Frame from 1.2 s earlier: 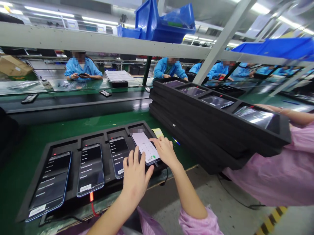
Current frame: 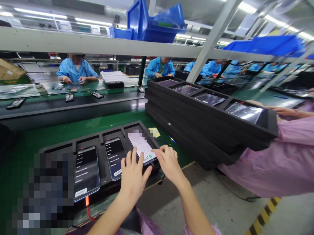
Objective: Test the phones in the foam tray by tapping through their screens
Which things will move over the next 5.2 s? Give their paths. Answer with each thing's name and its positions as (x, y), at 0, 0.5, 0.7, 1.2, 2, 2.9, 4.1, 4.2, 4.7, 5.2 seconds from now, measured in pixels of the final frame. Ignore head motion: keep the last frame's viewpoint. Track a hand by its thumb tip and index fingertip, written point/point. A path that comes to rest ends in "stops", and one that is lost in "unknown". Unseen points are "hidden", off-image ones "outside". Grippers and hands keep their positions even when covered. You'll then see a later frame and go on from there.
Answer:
left hand: (147, 164)/(142, 154) (145, 161)/(141, 152) (145, 161)/(142, 152) (147, 164)/(143, 154) (147, 164)/(143, 155) (11, 193)/(16, 185) (38, 189)/(36, 172) (38, 189)/(33, 172) (25, 201)/(28, 180) (27, 181)/(42, 172)
right hand: (158, 151)/(151, 152) (151, 152)/(145, 150) (157, 151)/(151, 150) (158, 152)/(151, 151) (159, 153)/(153, 149) (147, 148)/(142, 149) (98, 168)/(97, 166) (98, 168)/(96, 167) (90, 179)/(87, 179) (89, 150)/(89, 155)

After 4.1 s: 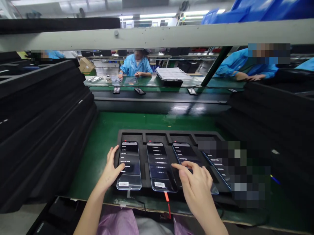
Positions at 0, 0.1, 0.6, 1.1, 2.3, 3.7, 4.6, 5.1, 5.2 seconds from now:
left hand: (122, 162)/(117, 146) (122, 162)/(116, 146) (115, 167)/(113, 151) (119, 153)/(123, 149) (117, 150)/(117, 144) (122, 151)/(126, 147) (118, 158)/(117, 147) (119, 168)/(114, 150) (119, 166)/(113, 150)
right hand: (182, 171)/(172, 166) (182, 171)/(171, 166) (173, 179)/(162, 175) (172, 148)/(163, 151) (217, 145)/(204, 150) (179, 145)/(170, 143) (247, 160)/(228, 160) (259, 188)/(233, 185) (256, 188)/(229, 184)

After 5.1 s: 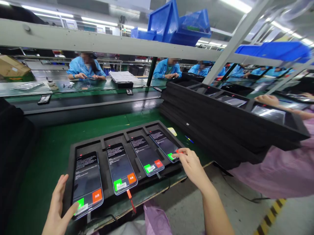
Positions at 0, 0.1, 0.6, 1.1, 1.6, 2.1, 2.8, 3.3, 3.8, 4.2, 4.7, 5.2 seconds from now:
left hand: (73, 193)/(64, 175) (71, 192)/(62, 175) (69, 193)/(66, 177) (68, 187)/(75, 174) (68, 182)/(75, 171) (65, 187)/(69, 175) (71, 193)/(67, 180) (72, 195)/(64, 180) (64, 195)/(61, 181) (54, 198)/(64, 177) (67, 194)/(79, 176) (64, 194)/(71, 174)
right hand: (181, 153)/(171, 158) (179, 155)/(169, 158) (145, 176)/(136, 176) (128, 163)/(122, 166) (122, 154)/(119, 156) (147, 144)/(142, 147) (170, 139)/(163, 140) (179, 155)/(170, 158) (153, 173)/(142, 170) (127, 179)/(117, 181) (125, 161)/(120, 161) (148, 149)/(143, 150)

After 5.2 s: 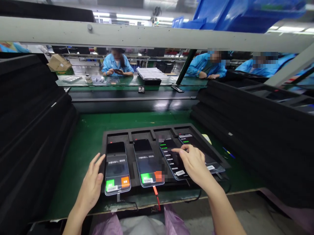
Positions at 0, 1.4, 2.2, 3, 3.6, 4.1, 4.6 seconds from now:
left hand: (100, 171)/(104, 156) (106, 173)/(101, 158) (98, 168)/(103, 159) (98, 182)/(110, 176) (96, 176)/(101, 168) (103, 174)/(100, 165) (107, 176)/(99, 166)
right hand: (180, 151)/(171, 150) (224, 173)/(205, 169) (154, 187)/(146, 177) (162, 175)/(152, 170) (188, 165)/(176, 164) (218, 164)/(204, 161) (234, 170)/(216, 167)

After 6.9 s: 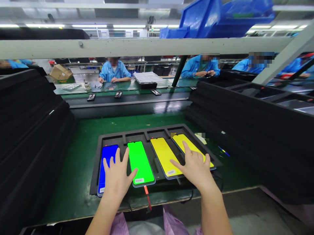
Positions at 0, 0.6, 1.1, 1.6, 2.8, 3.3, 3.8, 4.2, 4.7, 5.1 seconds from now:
left hand: (132, 167)/(127, 149) (131, 167)/(128, 149) (134, 169)/(129, 149) (129, 165)/(126, 151) (100, 175)/(95, 161) (96, 179)/(95, 160) (100, 166)/(97, 149) (101, 171)/(97, 151) (100, 168)/(96, 152) (99, 165)/(96, 152)
right hand: (173, 157)/(185, 142) (175, 159)/(183, 145) (174, 159)/(180, 146) (182, 155)/(183, 146) (160, 179)/(154, 178) (147, 175)/(143, 177) (143, 160)/(141, 164) (147, 164)/(142, 166) (173, 155)/(165, 159) (176, 157)/(168, 164)

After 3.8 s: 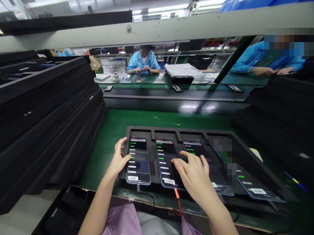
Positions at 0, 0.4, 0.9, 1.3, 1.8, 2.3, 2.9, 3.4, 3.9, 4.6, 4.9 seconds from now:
left hand: (128, 155)/(126, 138) (129, 159)/(125, 140) (128, 157)/(125, 141) (129, 154)/(125, 140) (130, 152)/(125, 141) (131, 152)/(126, 140) (125, 152)/(127, 146) unknown
right hand: (177, 162)/(172, 164) (183, 167)/(173, 167) (221, 166)/(204, 167) (223, 170)/(207, 174) (230, 168)/(211, 170) (270, 165)/(246, 167) (296, 180)/(257, 173) (293, 200)/(259, 187) (275, 204)/(242, 189) (179, 187)/(168, 181) (187, 182)/(174, 176)

